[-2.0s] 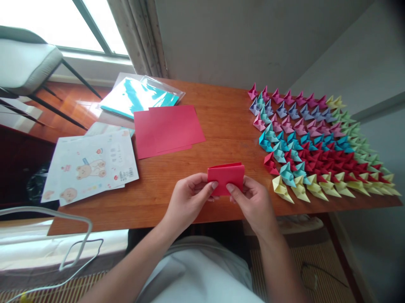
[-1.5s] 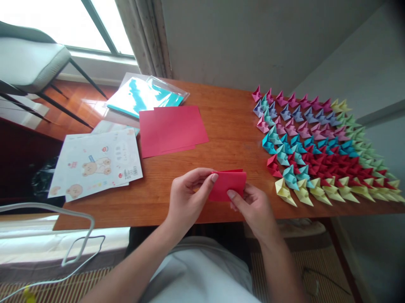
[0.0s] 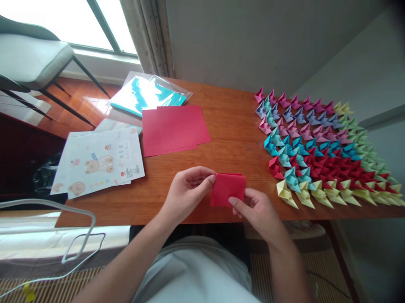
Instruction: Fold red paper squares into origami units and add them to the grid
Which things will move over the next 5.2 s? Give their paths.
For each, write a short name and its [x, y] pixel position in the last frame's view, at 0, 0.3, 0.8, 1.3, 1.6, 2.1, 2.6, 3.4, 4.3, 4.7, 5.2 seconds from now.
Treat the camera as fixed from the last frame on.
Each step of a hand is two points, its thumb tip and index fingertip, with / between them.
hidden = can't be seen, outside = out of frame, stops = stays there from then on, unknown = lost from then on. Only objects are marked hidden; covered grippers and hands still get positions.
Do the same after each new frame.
folded red origami paper: [228, 189] [229, 189] [232, 194] [230, 198] [231, 199] [231, 201] [230, 201] [232, 207] [228, 206] [225, 201] [235, 201]
left hand: [222, 177]/[219, 180] [221, 176]/[219, 179] [227, 186]/[227, 187] [229, 193]/[230, 197] [228, 194]/[231, 199] [228, 194]/[231, 200] [229, 195]/[231, 200] [226, 189]/[234, 193] [227, 186]/[225, 189] [228, 184]/[227, 185] [230, 198]/[230, 199]
right hand: [228, 197]/[231, 205] [229, 197]/[230, 201] [245, 195]/[233, 188] [234, 186]/[230, 188] [234, 187]/[233, 190] [235, 189]/[234, 192] [234, 189]/[232, 192] [234, 186]/[232, 189] [231, 191]/[223, 187] [232, 191]/[222, 182] [235, 187]/[230, 181]

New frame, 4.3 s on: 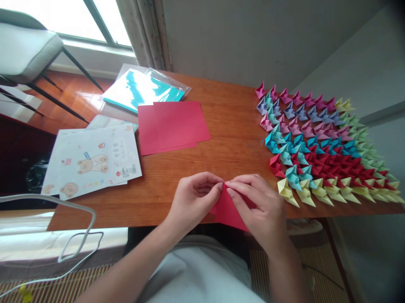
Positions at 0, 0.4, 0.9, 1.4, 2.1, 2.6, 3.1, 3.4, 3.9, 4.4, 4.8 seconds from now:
folded red origami paper: [229, 207] [226, 202] [236, 201] [236, 200] [241, 204] [230, 183] [228, 182] [227, 185] [231, 196] [230, 194] [223, 188]
left hand: [227, 186]/[226, 189] [229, 184]/[228, 185] [231, 198]/[231, 199] [229, 196]/[231, 198] [232, 198]/[232, 202] [223, 178]/[222, 178] [228, 178]/[226, 180] [228, 180]/[224, 187] [231, 188]/[221, 200] [229, 183]/[220, 197] [224, 177]/[218, 192]
right hand: [233, 191]/[224, 188] [233, 191]/[223, 182] [236, 187]/[231, 180] [236, 186]/[230, 186] [236, 183]/[233, 190] [232, 187]/[236, 173] [226, 191]/[228, 180] [243, 180]/[235, 181] [231, 173]/[227, 181] [235, 178]/[234, 188] [234, 178]/[231, 183]

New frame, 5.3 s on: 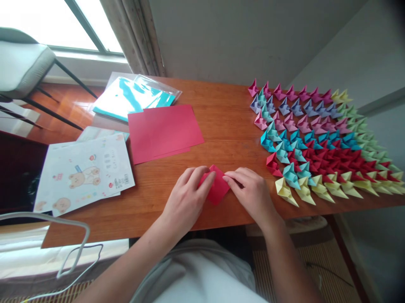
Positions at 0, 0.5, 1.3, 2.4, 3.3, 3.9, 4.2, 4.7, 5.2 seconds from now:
left hand: [206, 185]/[214, 174] [216, 196]/[219, 179] [207, 195]/[220, 183] [214, 184]/[215, 185] [198, 184]/[200, 187] [197, 188]/[199, 192] [197, 190]/[199, 193] [200, 193]/[207, 188] [219, 193]/[219, 194]
right hand: [226, 177]/[223, 179] [235, 179]/[228, 177] [229, 183]/[222, 183] [232, 183]/[227, 184] [231, 181]/[229, 183] [230, 182]/[229, 183] [232, 185]/[230, 187] [232, 186]/[229, 188] [229, 190]/[225, 189]

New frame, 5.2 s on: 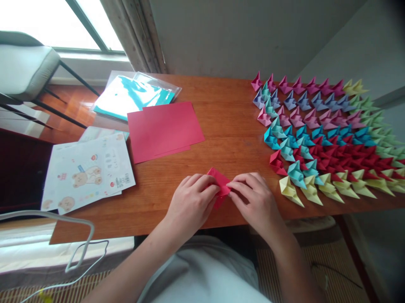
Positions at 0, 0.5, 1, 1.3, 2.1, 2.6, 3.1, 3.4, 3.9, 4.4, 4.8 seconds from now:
left hand: [220, 192]/[220, 193] [209, 189]/[214, 182] [209, 184]/[212, 176] [210, 184]/[214, 177] [209, 190]/[216, 179] [208, 194]/[216, 180] [214, 195]/[217, 183] [215, 196]/[217, 179] [225, 218]/[220, 183] [200, 217]/[198, 191] [198, 192]/[201, 182]
right hand: [231, 190]/[226, 188] [225, 182]/[225, 187] [221, 176]/[226, 182] [221, 175]/[225, 182] [220, 173]/[224, 181] [222, 175]/[222, 175] [229, 197]/[222, 181] [237, 197]/[231, 180] [225, 199]/[218, 183] [225, 197]/[217, 183] [227, 182]/[223, 173]

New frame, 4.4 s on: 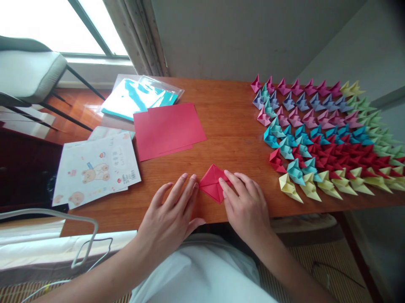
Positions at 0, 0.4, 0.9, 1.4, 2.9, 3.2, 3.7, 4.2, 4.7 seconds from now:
folded red origami paper: [214, 183] [217, 183] [222, 182] [223, 198] [217, 186] [215, 189] [214, 181] stops
left hand: [202, 212]/[200, 187] [200, 188]/[203, 179] [205, 184]/[211, 181] [220, 190]/[219, 184] [205, 185]/[213, 182] [207, 195]/[212, 190] [208, 191]/[213, 185] [204, 185]/[211, 175] [205, 183]/[210, 173]
right hand: [226, 193]/[218, 180] [228, 178]/[224, 171] [235, 180]/[232, 180] [231, 186]/[228, 168] [229, 189]/[221, 187] [227, 194]/[218, 191] [224, 191]/[218, 187] [222, 185]/[221, 185] [222, 183]/[220, 181]

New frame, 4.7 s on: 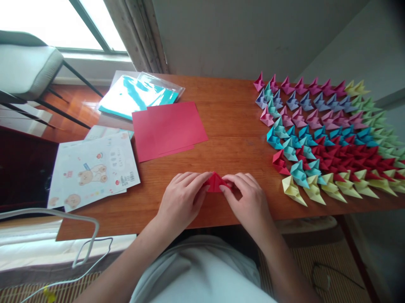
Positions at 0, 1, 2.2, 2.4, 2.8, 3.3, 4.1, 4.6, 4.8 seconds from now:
folded red origami paper: [215, 183] [214, 182] [214, 184] [214, 183] [212, 181] [213, 181] [203, 177] [206, 176] [207, 177]
left hand: [207, 185]/[212, 175] [207, 183]/[212, 176] [207, 183]/[212, 177] [208, 183]/[212, 177] [216, 214]/[220, 195] [225, 223]/[221, 194] [215, 217]/[210, 188] [217, 216]/[212, 187] [207, 210]/[208, 187]
right hand: [224, 185]/[222, 183] [224, 185]/[216, 178] [222, 186]/[214, 175] [223, 185]/[214, 175] [222, 185]/[214, 176] [227, 202]/[219, 187] [239, 207]/[231, 190] [221, 202]/[215, 184] [221, 201]/[215, 185]

